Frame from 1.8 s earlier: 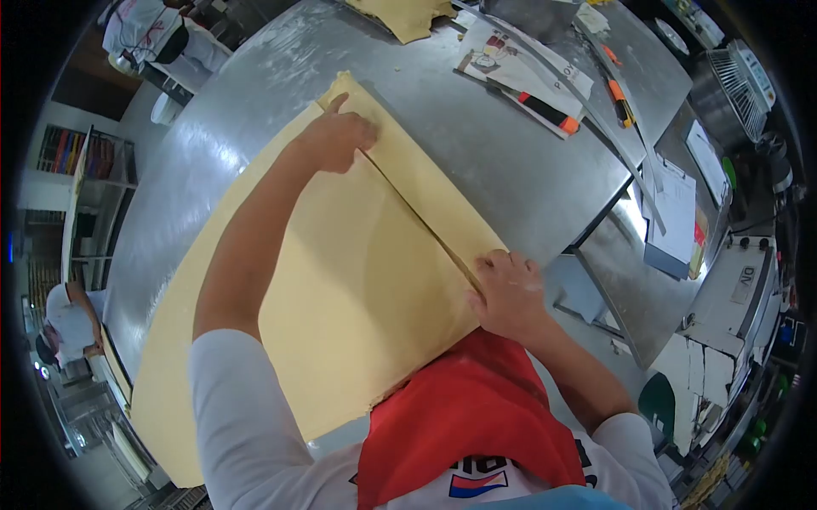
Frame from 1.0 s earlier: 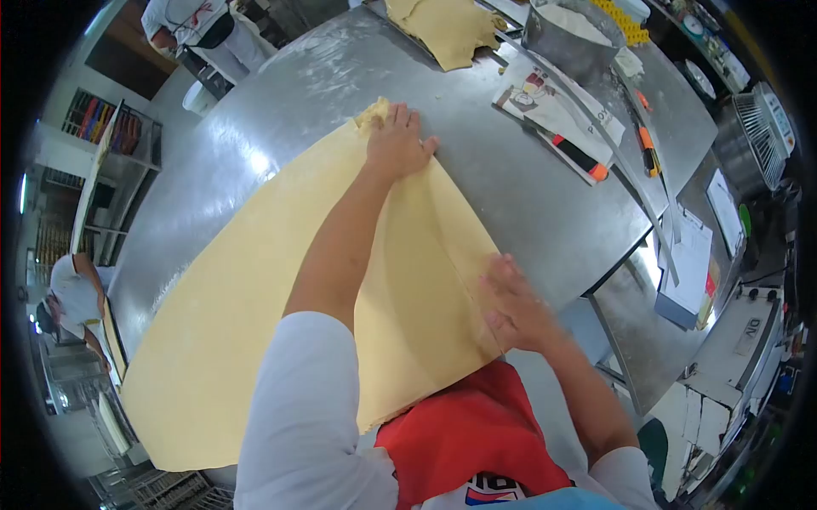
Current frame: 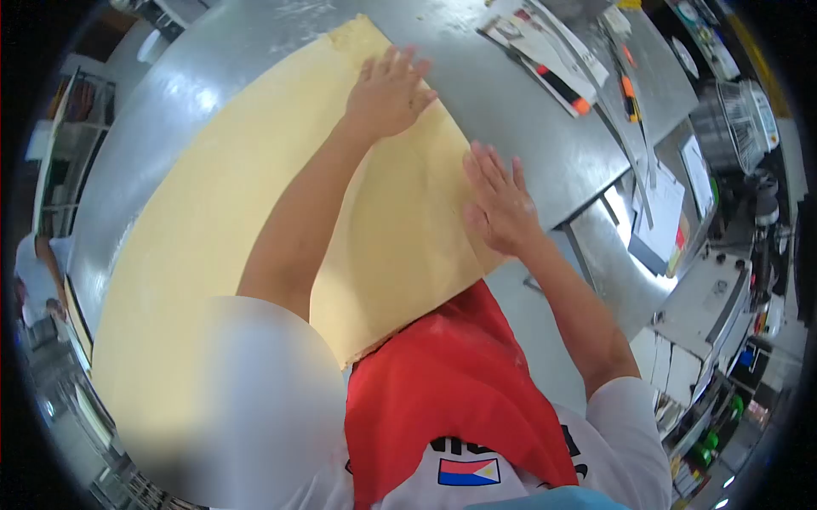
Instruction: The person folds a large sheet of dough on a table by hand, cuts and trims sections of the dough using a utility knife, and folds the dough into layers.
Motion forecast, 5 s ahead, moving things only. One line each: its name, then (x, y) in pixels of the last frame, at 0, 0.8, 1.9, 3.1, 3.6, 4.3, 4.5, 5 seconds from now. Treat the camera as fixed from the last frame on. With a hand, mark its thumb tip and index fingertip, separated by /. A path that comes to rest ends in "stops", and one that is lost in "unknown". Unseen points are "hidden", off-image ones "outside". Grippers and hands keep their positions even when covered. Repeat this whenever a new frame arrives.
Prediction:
large yellow dough sheet: (249, 204) (234, 242) (255, 246) (258, 262) (217, 301) (216, 309) (222, 307) (212, 336)
left hand: (425, 93)/(417, 57) (323, 132)/(295, 109) (234, 154)/(216, 135) (207, 141)/(215, 139) (167, 162)/(172, 133) (129, 217)/(137, 207) (149, 203)/(150, 196) (164, 249)/(143, 229)
right hand: (470, 203)/(470, 160) (355, 66)/(350, 40) (524, 305)/(527, 293) (354, 341)/(366, 326) (315, 378)/(330, 351) (284, 406)/(303, 371) (279, 385)/(296, 361) (273, 379)/(282, 365)

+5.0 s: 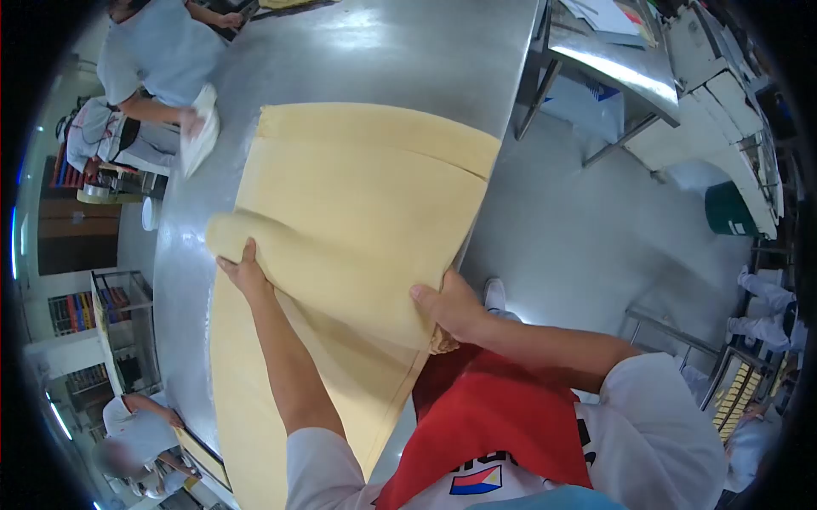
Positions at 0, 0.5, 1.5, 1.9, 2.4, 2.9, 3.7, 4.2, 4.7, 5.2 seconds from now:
large yellow dough sheet: (332, 293) (321, 308) (342, 260) (342, 245) (343, 266) (319, 295) (342, 309) (309, 343) (283, 388) (301, 367)
left hand: (251, 240)/(223, 248) (268, 263)/(241, 264) (322, 103)/(314, 93) (347, 122)/(345, 102) (351, 138)/(346, 111) (258, 257)/(249, 270) (240, 277)/(219, 275) (227, 276)/(228, 277) (185, 314)/(185, 292) (211, 331)/(207, 318)
right hand: (416, 285)/(418, 271) (469, 258)/(485, 236) (394, 149)/(387, 120) (394, 155)/(381, 127) (391, 170)/(380, 140) (393, 337)/(365, 312) (474, 327)/(469, 311) (407, 367)/(412, 344) (344, 429)/(352, 388) (383, 413)/(381, 395)

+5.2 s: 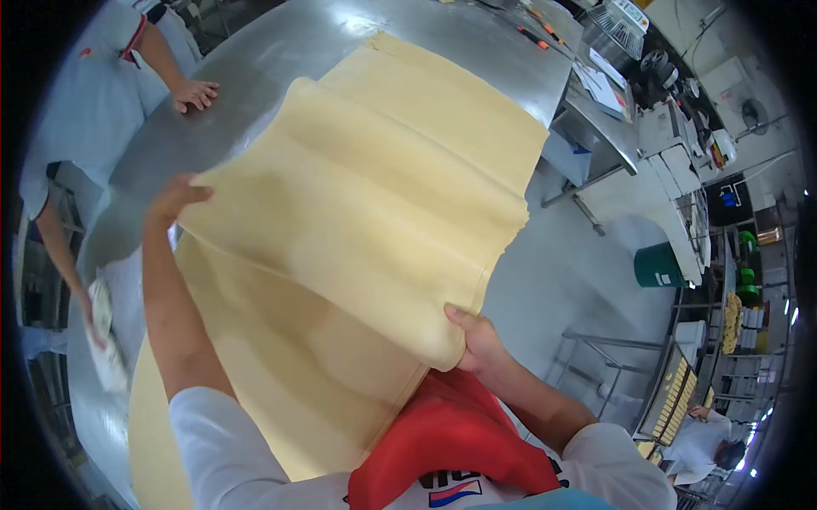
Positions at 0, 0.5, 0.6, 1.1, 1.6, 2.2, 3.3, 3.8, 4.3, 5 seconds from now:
large yellow dough sheet: (338, 249) (332, 278) (329, 275) (297, 268) (337, 269) (313, 320) (275, 368) (253, 385) (252, 395) (251, 408)
left hand: (207, 190)/(201, 180) (200, 206)/(186, 201) (207, 228)/(187, 226) (294, 263)/(238, 262) (325, 211)/(266, 203) (207, 265)/(178, 258) (184, 293)/(183, 275) (139, 324)/(142, 307) (133, 347)/(138, 329) (196, 405)/(165, 390)
right hand: (448, 306)/(430, 299) (449, 308)/(433, 302) (457, 321)/(449, 319) (371, 166)/(368, 129) (316, 158)/(312, 128) (456, 368)/(448, 358) (366, 409)/(367, 385) (367, 452)/(360, 424) (358, 479)/(347, 447) (360, 382)/(359, 349)

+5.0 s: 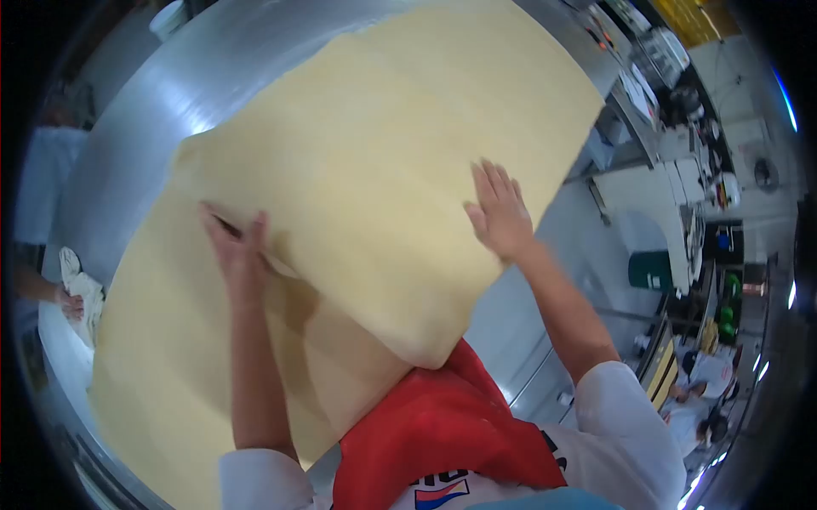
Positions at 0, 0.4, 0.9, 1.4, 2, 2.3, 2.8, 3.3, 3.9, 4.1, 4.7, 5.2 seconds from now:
large yellow dough sheet: (345, 223) (318, 230) (378, 222) (310, 262) (270, 329) (241, 344) (233, 352) (196, 372) (201, 360) (187, 353) (232, 371) (229, 385)
left hand: (260, 216)/(207, 204) (288, 203)/(210, 197) (334, 181)/(261, 174) (289, 251)/(255, 214) (139, 242)/(127, 238) (133, 243)/(128, 228) (133, 262)/(134, 232) (91, 273)/(98, 253) (182, 398)/(170, 378) (180, 401)/(173, 389) (186, 364)/(137, 343) (175, 385)/(145, 356)
right hand: (478, 214)/(489, 177) (364, 73)/(375, 40) (407, 156)/(403, 115) (492, 271)/(513, 243) (345, 426)/(350, 402) (340, 434)/(341, 415) (332, 430)/(325, 410) (288, 471)/(292, 433) (340, 399)/(349, 364) (267, 326)/(267, 277) (227, 243)/(227, 194) (328, 307)/(344, 263)

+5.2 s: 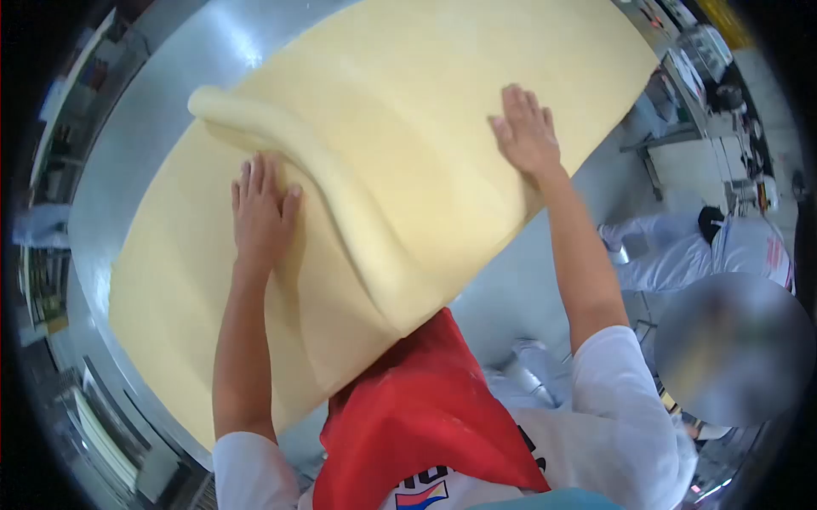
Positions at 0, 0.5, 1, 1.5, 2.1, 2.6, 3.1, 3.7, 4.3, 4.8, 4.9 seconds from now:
large yellow dough sheet: (370, 191) (332, 174) (384, 135) (343, 141) (370, 182) (309, 224) (275, 244) (244, 280) (231, 296) (225, 272) (268, 260)
left hand: (295, 184)/(265, 149) (256, 219)/(228, 189) (261, 221)/(236, 187) (259, 219)/(229, 188) (207, 206)/(189, 184) (169, 173)/(153, 172) (172, 184)/(164, 177) (133, 190)/(140, 176) (229, 323)/(225, 288) (220, 353)/(225, 335) (192, 329)/(158, 289)
right hand: (498, 120)/(512, 91) (450, 56)/(474, 37) (397, 41)/(409, 18) (421, 113)/(440, 72) (444, 140)/(456, 107) (379, 353)/(385, 332) (368, 360)/(373, 338) (319, 403)/(329, 359) (388, 354)/(407, 318) (218, 161)/(226, 114) (191, 165)/(191, 125)

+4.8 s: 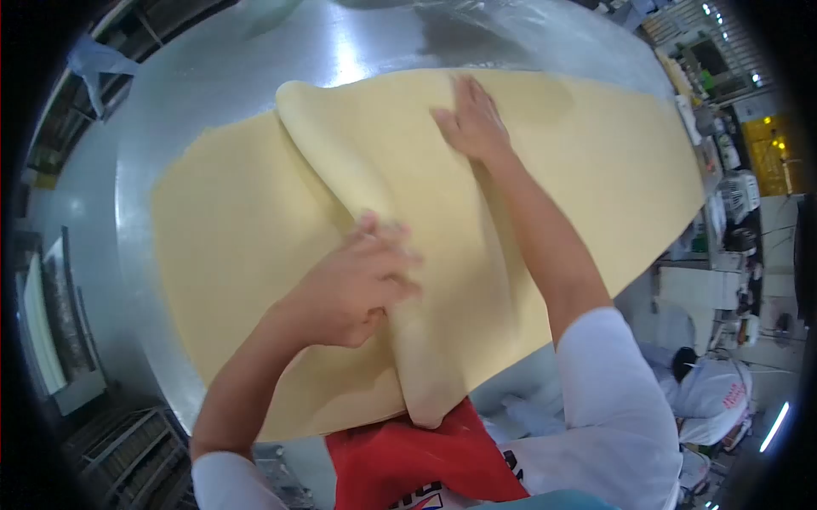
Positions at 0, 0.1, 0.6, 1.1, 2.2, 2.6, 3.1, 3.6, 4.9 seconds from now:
large yellow dough sheet: (415, 217) (412, 230) (455, 287) (343, 292) (285, 326) (268, 319) (261, 297) (288, 317) (231, 387)
left hand: (382, 306)/(414, 285) (363, 260)/(335, 182) (416, 197)/(346, 163) (229, 172)/(210, 143) (166, 177)/(177, 150) (136, 281)/(136, 277) (145, 281)/(140, 271) (131, 258)/(132, 262) (192, 409)/(184, 396)
right hand: (437, 109)/(462, 76) (396, 89)/(412, 56) (520, 269)/(538, 234) (384, 424)/(400, 395) (274, 450)/(286, 431) (377, 420)/(411, 401) (324, 264)/(343, 213) (231, 167)/(241, 127) (261, 440)/(242, 413)

